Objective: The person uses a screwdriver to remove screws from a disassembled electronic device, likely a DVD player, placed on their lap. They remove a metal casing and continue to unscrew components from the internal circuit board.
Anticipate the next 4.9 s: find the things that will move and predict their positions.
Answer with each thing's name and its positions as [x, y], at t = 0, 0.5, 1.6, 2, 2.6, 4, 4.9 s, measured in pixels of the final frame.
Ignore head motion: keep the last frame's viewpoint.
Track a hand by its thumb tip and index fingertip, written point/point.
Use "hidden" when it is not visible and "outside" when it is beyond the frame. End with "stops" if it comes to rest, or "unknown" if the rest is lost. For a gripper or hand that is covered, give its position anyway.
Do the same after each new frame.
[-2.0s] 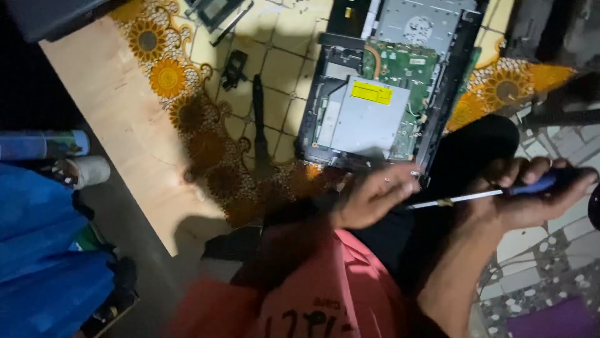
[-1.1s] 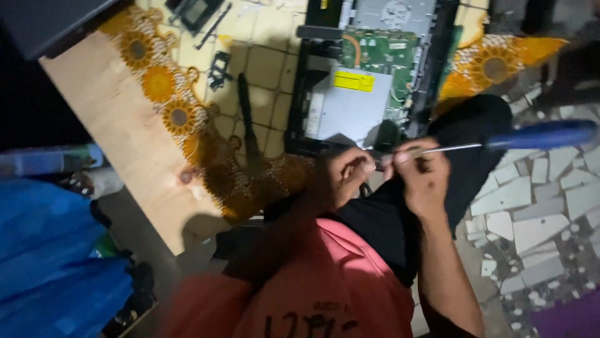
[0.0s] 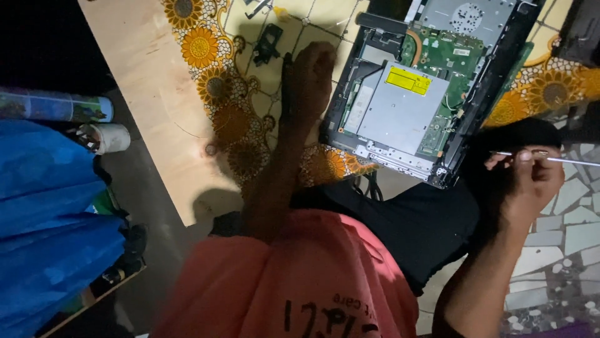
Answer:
blue-handled screwdriver: [589, 163] [595, 162] [592, 161] [595, 163] [586, 165] [582, 185] [582, 178]
left hand: [332, 54]/[334, 59] [336, 63]/[343, 59] [353, 22]/[343, 34] [343, 21]/[343, 23] [330, 17]/[334, 26] [334, 30]/[340, 30] [334, 30]/[340, 28]
right hand: [524, 149]/[524, 157] [518, 144]/[515, 152] [514, 144]/[511, 150] [515, 146]/[512, 151] [512, 148]/[510, 157] [516, 148]/[513, 155] [507, 148]/[511, 156]

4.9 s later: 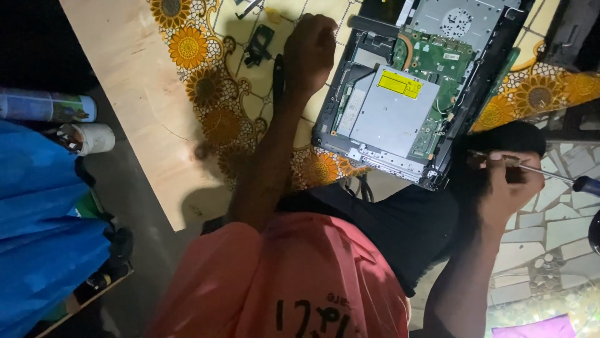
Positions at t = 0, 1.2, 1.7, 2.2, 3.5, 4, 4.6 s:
left hand: [326, 32]/[333, 30] [331, 32]/[335, 31] [332, 31]/[334, 29] [333, 32]/[336, 31] outside outside outside

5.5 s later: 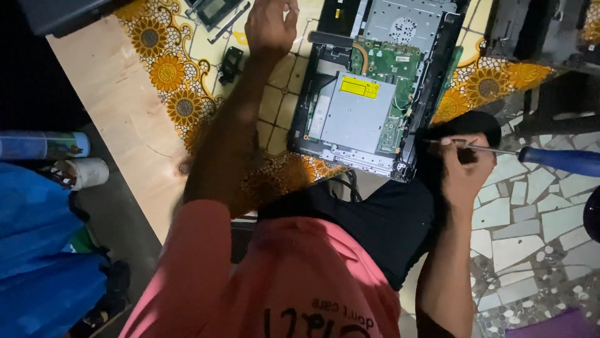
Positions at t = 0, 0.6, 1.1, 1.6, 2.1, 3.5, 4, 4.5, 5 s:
blue-handled screwdriver: [515, 153] [512, 155] [510, 156] [506, 155] [505, 155] [407, 95] [404, 98] stops
left hand: [293, 3]/[289, 5] [279, 3]/[277, 14] [273, 7]/[267, 26] [274, 8]/[275, 12] [278, 10]/[278, 17] [281, 15]/[280, 23] [260, 13]/[263, 28] [244, 26]/[241, 42] [289, 35]/[287, 33]
right hand: [447, 137]/[446, 143] [447, 137]/[447, 144] [446, 138]/[449, 147] [443, 137]/[441, 151] [442, 137]/[442, 150] [346, 100]/[347, 106] [338, 101]/[340, 108] stops

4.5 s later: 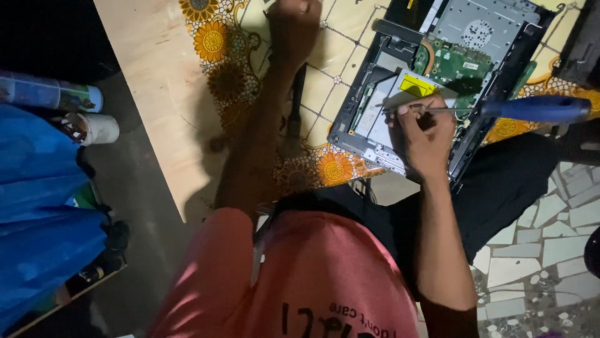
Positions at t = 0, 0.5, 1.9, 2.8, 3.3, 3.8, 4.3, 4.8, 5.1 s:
left hand: [305, 3]/[300, 20] [353, 20]/[352, 18] outside/[353, 1] outside/[346, 13] [347, 25]/[353, 32] [402, 115]/[412, 107] [421, 149]/[430, 143] [420, 151]/[432, 146] [422, 160]/[434, 151]

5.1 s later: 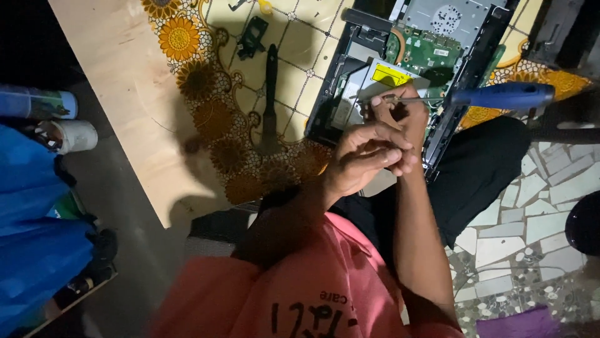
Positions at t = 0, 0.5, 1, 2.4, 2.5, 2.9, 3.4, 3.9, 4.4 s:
blue-handled screwdriver: [446, 99] [447, 98] [446, 99] [449, 98] [447, 97] [447, 96] [447, 96] [447, 96] [466, 110]
left hand: [396, 153]/[407, 142] [401, 151]/[410, 143] [407, 151]/[414, 137] [342, 97]/[344, 96] [359, 125]/[362, 120] [392, 172]/[405, 154] [396, 173]/[405, 170] [374, 144]/[384, 128] [359, 123]/[363, 112]
right hand: [369, 95]/[376, 99] [370, 96]/[376, 100] [374, 96]/[378, 96] [374, 94]/[373, 102] [379, 95]/[377, 102] [377, 94]/[377, 101] [377, 97]/[375, 104] [377, 96]/[377, 99] [391, 91]/[390, 97]

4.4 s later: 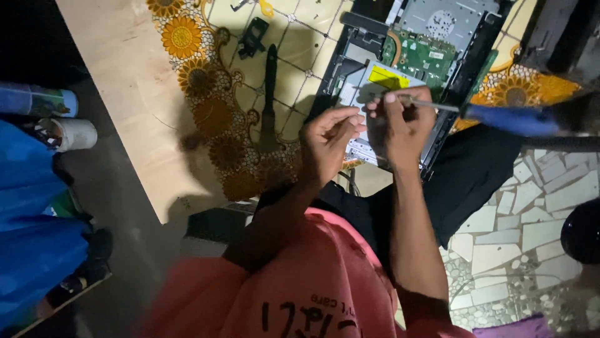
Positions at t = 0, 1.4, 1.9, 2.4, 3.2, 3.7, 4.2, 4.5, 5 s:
blue-handled screwdriver: [458, 110] [547, 158] [545, 155] [543, 154] outside [579, 74] [561, 73] [566, 88] [545, 156]
silver optical drive with yellow label: [381, 99] [381, 99] [385, 112] [382, 120] [409, 104] [403, 108] [404, 104] [403, 109] [396, 67]
left hand: [356, 121]/[360, 111] [363, 158]/[381, 92] [371, 143]/[387, 77] [374, 113]/[392, 69] [393, 109]/[401, 94] [392, 113]/[405, 101] [394, 108]/[403, 96] [396, 114]/[401, 100] [395, 37]/[393, 26]
right hand: [387, 90]/[386, 96] [480, 142]/[482, 149] [487, 141]/[488, 149] [484, 140]/[482, 148] [507, 127]/[513, 131] [456, 86]/[470, 89] [450, 87]/[461, 89] [477, 90]/[489, 95] [473, 154]/[479, 160]

